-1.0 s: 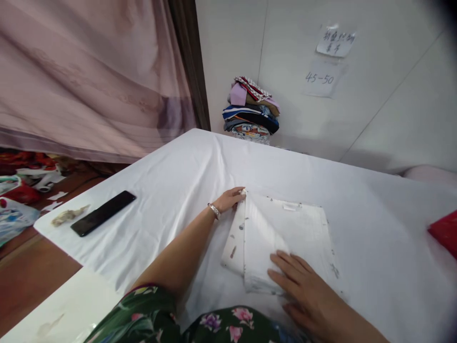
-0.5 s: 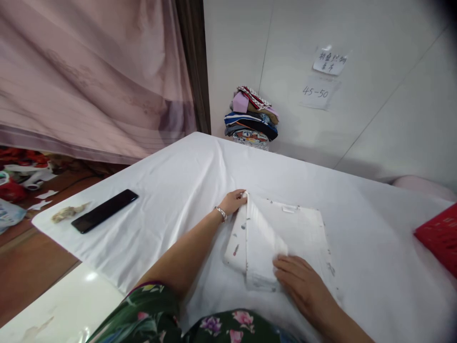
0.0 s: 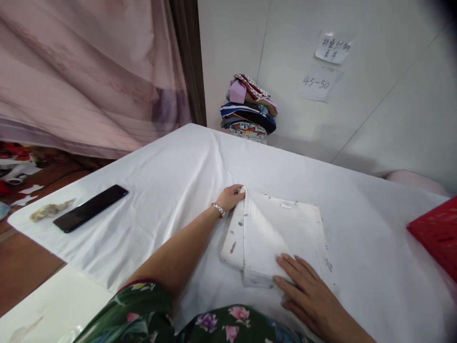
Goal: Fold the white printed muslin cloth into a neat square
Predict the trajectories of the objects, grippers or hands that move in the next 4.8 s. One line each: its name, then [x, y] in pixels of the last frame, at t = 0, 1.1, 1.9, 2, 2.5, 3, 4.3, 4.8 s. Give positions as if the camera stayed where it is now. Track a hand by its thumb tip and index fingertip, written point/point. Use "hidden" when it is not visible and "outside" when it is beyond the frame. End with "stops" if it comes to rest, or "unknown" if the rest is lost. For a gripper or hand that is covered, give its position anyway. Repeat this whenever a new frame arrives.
white printed muslin cloth: [276, 241] [269, 233] [274, 235] stops
right hand: [292, 297]/[275, 282] [312, 248]/[318, 216] [345, 286]/[341, 286] [347, 285]/[343, 285] [345, 289]/[337, 282] [333, 268]/[334, 251] [316, 206]/[317, 213] [293, 215]/[294, 197]

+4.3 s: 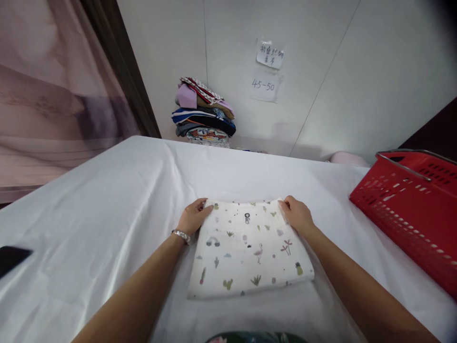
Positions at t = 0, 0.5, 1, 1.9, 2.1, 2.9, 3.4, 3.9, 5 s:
white printed muslin cloth: [248, 245] [247, 246] [248, 243] [251, 242] [253, 242] [252, 241] [253, 239] [255, 238] [241, 229]
left hand: [213, 206]/[210, 201] [212, 206]/[211, 203] [212, 205]/[210, 201] [237, 226]/[233, 207] [237, 226]/[233, 207] [206, 204]/[205, 207] [213, 210]/[210, 213] [215, 207]/[205, 206] [205, 199]/[193, 192]
right hand: [282, 202]/[285, 208] [262, 218]/[261, 199] [252, 229]/[249, 207] [262, 218]/[262, 200] [263, 216]/[263, 199] [257, 237]/[258, 218] [267, 223]/[269, 209] [279, 211]/[286, 199] [277, 207]/[275, 205]

